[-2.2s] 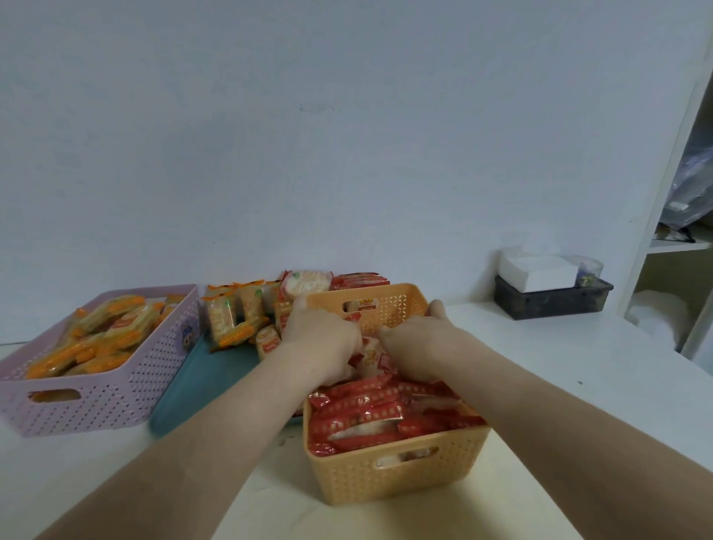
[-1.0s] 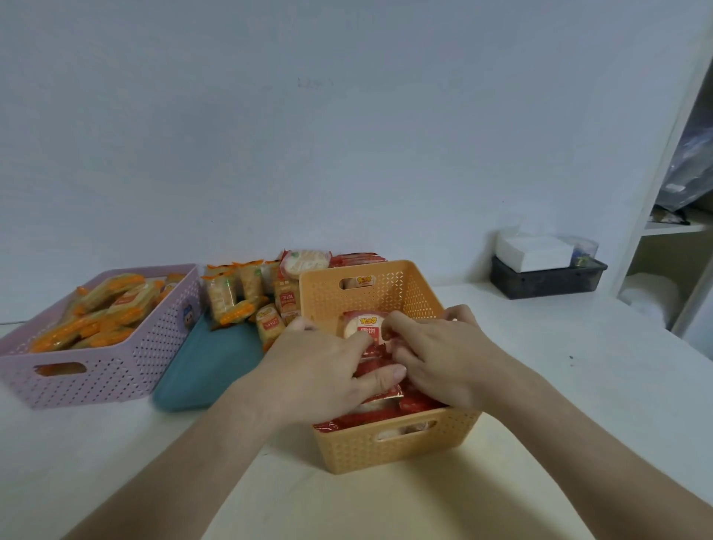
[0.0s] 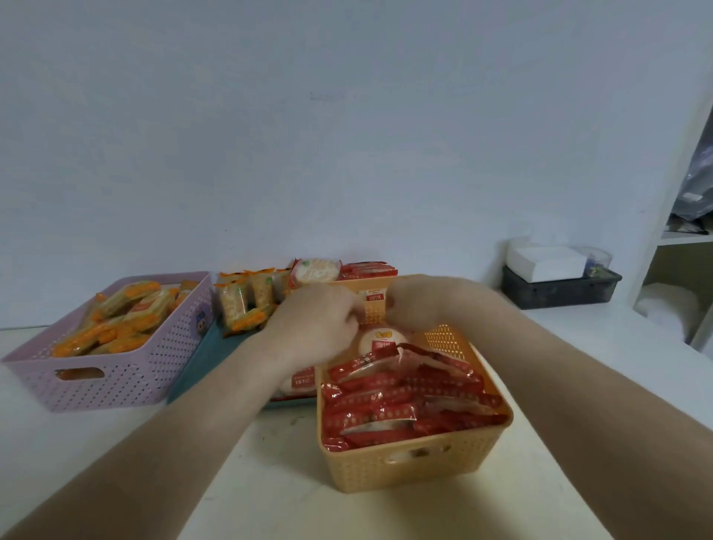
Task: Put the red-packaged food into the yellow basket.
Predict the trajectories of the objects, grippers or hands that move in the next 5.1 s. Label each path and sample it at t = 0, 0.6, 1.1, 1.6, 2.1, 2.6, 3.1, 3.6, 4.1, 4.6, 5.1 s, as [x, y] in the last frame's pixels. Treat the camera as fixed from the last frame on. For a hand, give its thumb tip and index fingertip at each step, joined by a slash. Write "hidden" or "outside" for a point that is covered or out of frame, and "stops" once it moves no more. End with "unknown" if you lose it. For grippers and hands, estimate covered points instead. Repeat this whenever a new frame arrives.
red rice cracker packet: [381, 336] [373, 327] [391, 361] hidden hidden hidden hidden hidden hidden hidden hidden
red rice cracker packet: [299, 381] [299, 381] [299, 381] [299, 381] [299, 367] [285, 362] [267, 337] [356, 256] [408, 364] [370, 350] [370, 350]
red rice cracker packet: hidden hidden hidden hidden [350, 321] [350, 321] [346, 356] [427, 270] [434, 347] hidden hidden
bunch of red cracker packets: [315, 272] [315, 272] [315, 272] [315, 272] [315, 272] [315, 272] [315, 272] [315, 272] [315, 272] [327, 282] [331, 305]
stack of red cracker packets: [368, 272] [368, 272] [368, 272] [368, 272] [368, 272] [368, 272] [368, 272] [368, 272] [368, 272] [368, 272] [360, 292]
left hand: [358, 311]/[364, 320] [369, 321]/[358, 317] [395, 339]/[378, 353] [416, 325]/[413, 329] [316, 383]/[303, 336] [291, 340]/[281, 330] [264, 319]/[258, 304] [358, 256]/[366, 227] [422, 357]/[405, 376] [341, 269]/[344, 257] [336, 308]/[331, 278]
right hand: [391, 313]/[402, 325] [378, 317]/[381, 296] [396, 351]/[421, 363] [424, 319]/[423, 309] [319, 373]/[321, 346] [326, 363]/[320, 342] [313, 348]/[311, 340] [408, 231]/[426, 228] [396, 325]/[410, 317] [394, 243]/[392, 230] [377, 309]/[354, 267]

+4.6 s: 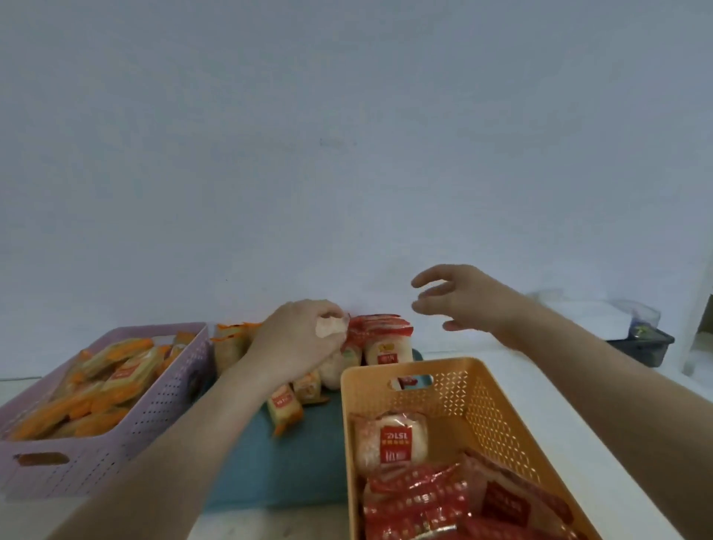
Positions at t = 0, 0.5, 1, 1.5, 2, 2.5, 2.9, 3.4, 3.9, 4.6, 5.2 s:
bunch of red cracker packets: [333, 340] [338, 360] [331, 304] [393, 386] [407, 387] [397, 387] [401, 390] [398, 388] [400, 401] hidden hidden
stack of red cracker packets: [382, 337] [371, 348] [383, 309] [470, 390] [483, 396] [465, 407] [470, 411] [465, 407] [461, 413] hidden hidden
red rice cracker packet: hidden hidden hidden hidden hidden hidden [412, 374] [412, 374] [412, 374] [411, 351] [421, 364]
left hand: [349, 331]/[353, 317] [343, 369]/[338, 332] [341, 318]/[327, 279] [412, 405]/[404, 326] [413, 348]/[414, 327] [394, 422]/[435, 357] [468, 471]/[435, 434] [470, 440]/[420, 439] [436, 415]/[411, 450] [383, 396]/[402, 392] [389, 417]/[389, 422]
right hand: [409, 304]/[407, 287] [389, 368]/[363, 318] [383, 334]/[383, 280] [459, 455]/[444, 341] [465, 421]/[445, 351] [458, 420]/[446, 381] [481, 409]/[463, 398] [473, 474]/[470, 454] [455, 394]/[435, 379] [430, 327]/[427, 318] [423, 351]/[432, 341]

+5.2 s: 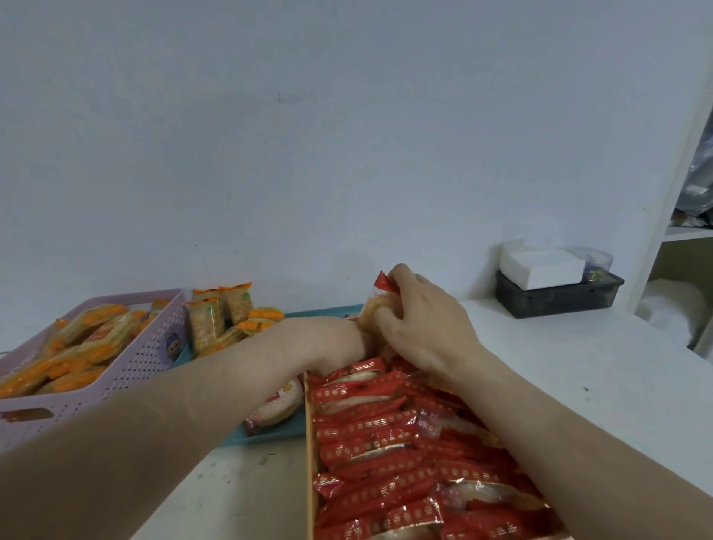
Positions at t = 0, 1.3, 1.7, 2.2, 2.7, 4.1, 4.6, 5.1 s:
red rice cracker packet: [381, 312] [351, 348] [389, 370] hidden hidden hidden hidden hidden
red rice cracker packet: [275, 405] [275, 405] [275, 405] [275, 405] [275, 405] [367, 278] [433, 298] [412, 356]
left hand: [358, 365]/[358, 370] [352, 352]/[349, 330] [401, 361]/[396, 345] [463, 447]/[409, 438] [265, 357]/[267, 350] [330, 261]/[347, 244] [403, 342]/[415, 316] [407, 356]/[401, 349]
right hand: [384, 300]/[392, 291] [371, 343]/[332, 323] [406, 357]/[404, 350] [397, 350]/[405, 366] [393, 304]/[387, 317] [373, 305]/[396, 223] [435, 295]/[445, 270] [404, 335]/[393, 339]

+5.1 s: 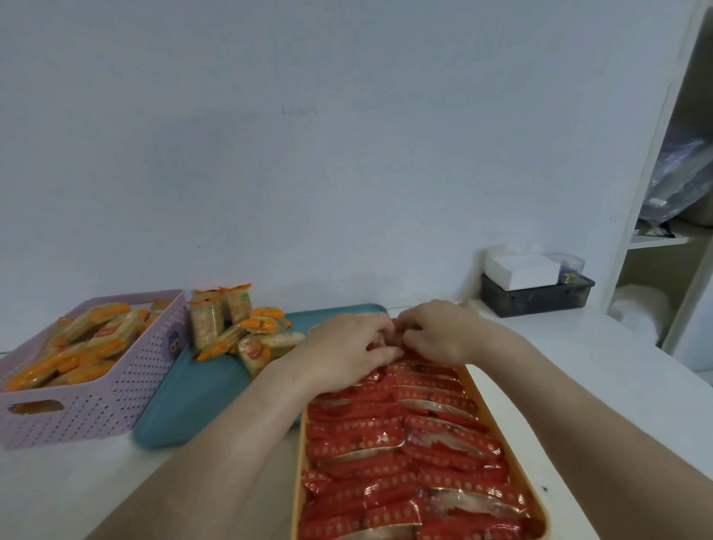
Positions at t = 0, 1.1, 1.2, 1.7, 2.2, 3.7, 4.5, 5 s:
yellow perforated basket: [403, 448] [403, 448] [403, 448] [403, 448] [403, 448] [403, 448] [397, 434] [463, 328]
red rice cracker packet: hidden [361, 313] [359, 311] [357, 272] [349, 321] [350, 362] [350, 362] hidden
left hand: [403, 346]/[397, 340] [359, 333]/[353, 300] [355, 333]/[356, 299] [356, 339]/[355, 337] [340, 339]/[349, 343] [371, 383]/[363, 338] [322, 408]/[344, 421] [395, 317]/[419, 324]
right hand: [399, 328]/[389, 333] [373, 328]/[371, 302] [371, 333]/[368, 304] [383, 278]/[372, 246] [361, 323]/[349, 303] [365, 375]/[362, 354] [450, 373]/[440, 368] [513, 288]/[512, 276]

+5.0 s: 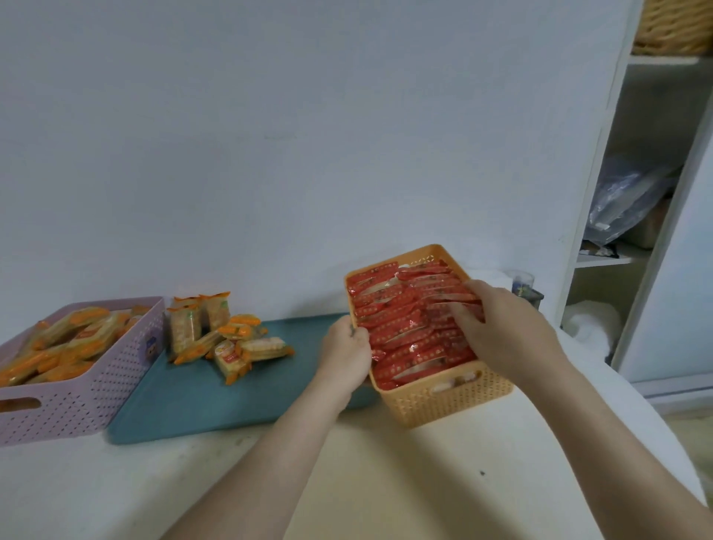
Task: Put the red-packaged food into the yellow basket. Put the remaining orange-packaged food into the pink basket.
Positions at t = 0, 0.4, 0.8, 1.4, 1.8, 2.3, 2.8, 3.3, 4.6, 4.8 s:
pink perforated basket: [69, 367] [69, 367] [69, 367] [69, 367] [70, 369] [188, 368] [267, 399] [250, 398] stops
orange snack packet: hidden hidden hidden hidden [87, 331] [243, 325] [313, 365] [314, 402] [304, 400] [285, 410]
left hand: [358, 321]/[380, 327] [401, 323]/[393, 307] [396, 338]/[389, 320] [144, 387]/[137, 359] [78, 393]/[86, 373] [239, 405]/[250, 407] [274, 431]/[289, 424] [284, 384]/[280, 377] [286, 415]/[261, 410] [255, 406]/[266, 406]
right hand: [454, 295]/[457, 286] [441, 360]/[444, 309] [415, 351]/[432, 307] [274, 372]/[259, 342] [187, 397]/[182, 369] [198, 341]/[207, 288] [294, 389]/[293, 336] [308, 414]/[305, 423] [311, 394]/[290, 398] [281, 403]/[285, 398]

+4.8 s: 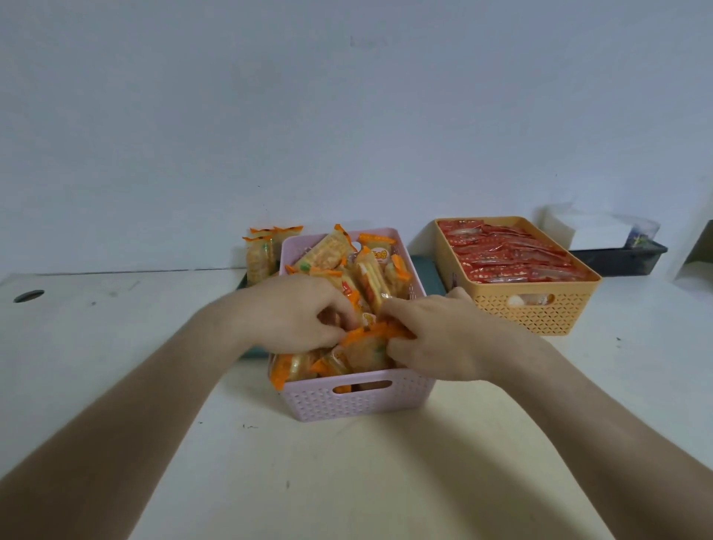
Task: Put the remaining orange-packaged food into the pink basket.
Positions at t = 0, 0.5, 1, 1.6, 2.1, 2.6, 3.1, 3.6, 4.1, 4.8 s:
orange snack packet: [373, 345] [380, 352] [372, 351] [374, 355] [376, 354] [377, 356] [364, 358] [362, 365] stops
orange snack packet: [292, 367] [292, 367] [306, 359] [319, 357] [318, 373] stops
orange snack packet: [340, 292] [339, 312] [333, 296] [333, 296] [333, 296] [338, 315] [320, 350] [325, 356] [303, 358] [303, 358]
orange snack packet: hidden hidden hidden hidden hidden hidden [324, 304] [324, 304] [335, 308] [387, 271]
left hand: [350, 338]/[360, 339] [345, 297]/[352, 281] [344, 365]/[324, 335] [349, 319]/[326, 326] [343, 359]/[340, 365] [345, 344]/[351, 303] [347, 361]/[353, 339] [371, 361]/[362, 373] [362, 314]/[357, 284] [373, 259]/[392, 234]
right hand: [380, 337]/[381, 333] [373, 334]/[378, 337] [368, 326]/[339, 312] [366, 340]/[366, 347] [354, 346]/[365, 342] [345, 347]/[351, 352] [362, 359]/[363, 339] [389, 359]/[376, 333] [382, 328]/[373, 312] [415, 307]/[407, 321]

